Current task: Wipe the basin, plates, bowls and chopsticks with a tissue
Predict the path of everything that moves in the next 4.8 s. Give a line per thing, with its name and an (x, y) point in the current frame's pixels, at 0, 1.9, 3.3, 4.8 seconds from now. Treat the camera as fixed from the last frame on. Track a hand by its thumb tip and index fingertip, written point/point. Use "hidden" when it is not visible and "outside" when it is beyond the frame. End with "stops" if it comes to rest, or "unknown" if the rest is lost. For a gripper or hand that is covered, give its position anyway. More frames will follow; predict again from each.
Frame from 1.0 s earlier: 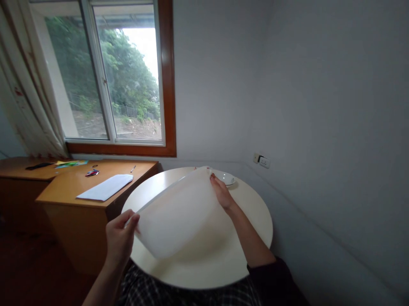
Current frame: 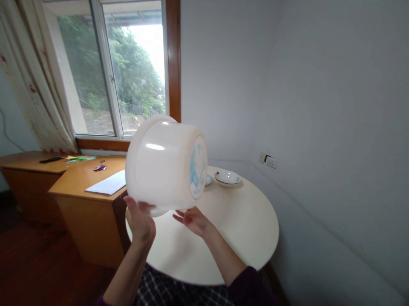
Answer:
translucent white plastic basin: (166, 166) hidden hidden (145, 159)
white tissue: hidden (164, 193) (179, 193) (224, 209)
right hand: (181, 216)/(180, 205) (146, 226)/(149, 198) (180, 202)/(176, 192) (227, 205)/(226, 203)

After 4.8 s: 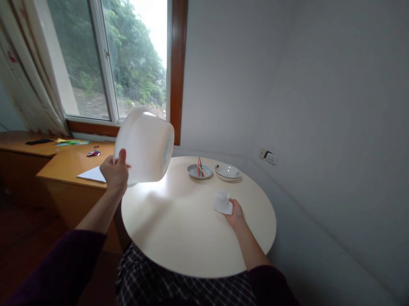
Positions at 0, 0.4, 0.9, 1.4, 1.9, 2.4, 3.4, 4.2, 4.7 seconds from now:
translucent white plastic basin: (144, 147) (163, 171) (158, 174) (160, 166) (161, 161) stops
white tissue: (223, 203) (221, 203) (220, 205) (219, 205) (209, 200) (202, 196) (202, 185) (197, 187) (193, 187)
left hand: (123, 150)/(122, 164) (159, 165)/(146, 172) (157, 185)/(148, 184) unknown
right hand: (227, 199)/(226, 197) (226, 200)/(224, 197) (224, 199)/(221, 197) (220, 197)/(217, 196) (210, 192)/(205, 192) (204, 188)/(200, 189) (205, 182)/(204, 183) (207, 182)/(209, 186) (207, 183)/(208, 185)

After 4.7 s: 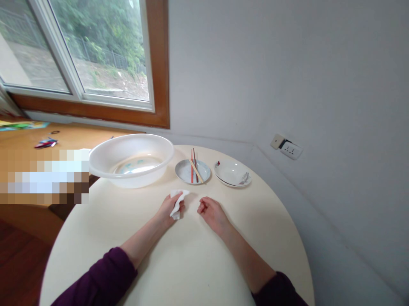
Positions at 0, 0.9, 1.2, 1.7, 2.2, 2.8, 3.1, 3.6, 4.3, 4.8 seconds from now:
white tissue: (179, 204) (179, 199) (178, 198) (178, 194) (178, 194) (178, 193) (178, 193) (180, 193) (183, 203) (185, 200)
bunch of red, brown and beige chopsticks: (194, 167) (194, 167) (194, 167) (194, 163) (193, 164) (186, 166) (187, 166) (192, 157) (168, 183) (171, 184)
left hand: (185, 191)/(180, 198) (181, 189)/(179, 197) (180, 188)/(178, 196) (179, 185)/(178, 192) (179, 185)/(177, 192) (179, 185)/(177, 192) (179, 185)/(177, 192) (184, 186)/(178, 189) (186, 189)/(191, 190) (184, 186)/(186, 192)
right hand: (201, 199)/(203, 201) (199, 191)/(197, 194) (195, 176)/(192, 174) (192, 174)/(192, 166) (192, 176)/(190, 174) (191, 176)/(188, 176) (190, 176)/(186, 175) (199, 173)/(193, 169) (192, 207)/(181, 205) (184, 208)/(185, 204)

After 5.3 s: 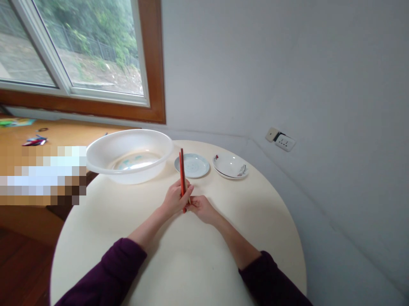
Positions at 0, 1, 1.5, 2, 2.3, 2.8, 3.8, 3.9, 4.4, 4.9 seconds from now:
white tissue: hidden hidden hidden hidden hidden hidden (180, 191) (180, 191) (179, 199) (177, 202)
bunch of red, brown and beige chopsticks: (183, 180) (178, 182) (189, 182) (188, 181) (188, 180) (186, 180) (186, 194) (186, 194) (189, 195) (189, 195)
left hand: (192, 186)/(190, 195) (192, 191)/(194, 197) (198, 193)/(196, 202) (197, 193)/(195, 202) (196, 191)/(194, 201) (197, 192)/(195, 201) (182, 182)/(184, 188) (181, 182)/(184, 186) (185, 187)/(177, 194) (187, 189)/(181, 197)
right hand: (184, 206)/(185, 210) (183, 209)/(178, 200) unknown

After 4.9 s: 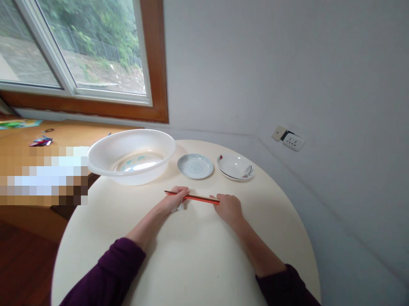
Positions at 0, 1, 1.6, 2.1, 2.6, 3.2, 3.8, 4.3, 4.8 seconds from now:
white tissue: (180, 205) (180, 201) (187, 196) (206, 212) hidden hidden (205, 210) stops
bunch of red, brown and beige chopsticks: (192, 197) (216, 202) (252, 189) (236, 196) (234, 196) (232, 199) (236, 203) (234, 208) (245, 203)
left hand: (190, 191)/(184, 199) (187, 187)/(181, 196) (194, 189)/(189, 197) (214, 213)/(207, 216) (208, 209)/(203, 210) (207, 210)/(203, 209) (208, 211)/(204, 210) (210, 212)/(205, 213) (205, 209)/(203, 212)
right hand: (212, 195)/(218, 203) (211, 200)/(213, 202) (235, 178)/(238, 196) (231, 181)/(232, 198) (217, 187)/(223, 196) (213, 212)/(220, 225) (213, 201)/(213, 207) (215, 203)/(216, 211) (230, 198)/(230, 206)

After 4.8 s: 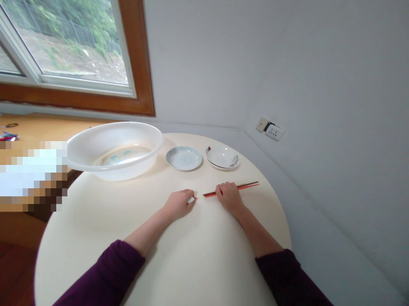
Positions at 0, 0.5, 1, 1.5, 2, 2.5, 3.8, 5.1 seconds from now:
white tissue: (192, 199) (192, 199) (192, 199) (191, 199) (189, 193) (186, 188) (199, 194) (210, 189)
left hand: (195, 199)/(194, 201) (194, 199)/(193, 202) (194, 199)/(193, 202) (194, 199)/(193, 202) (191, 194)/(192, 192) (182, 189)/(180, 176) (194, 186)/(192, 189) (170, 175)/(169, 161)
right hand: (218, 186)/(219, 194) (219, 187)/(219, 193) (221, 187)/(220, 192) (220, 187)/(220, 191) (220, 185)/(219, 190) (205, 190)/(204, 196) (204, 190)/(207, 193) (214, 184)/(215, 188)

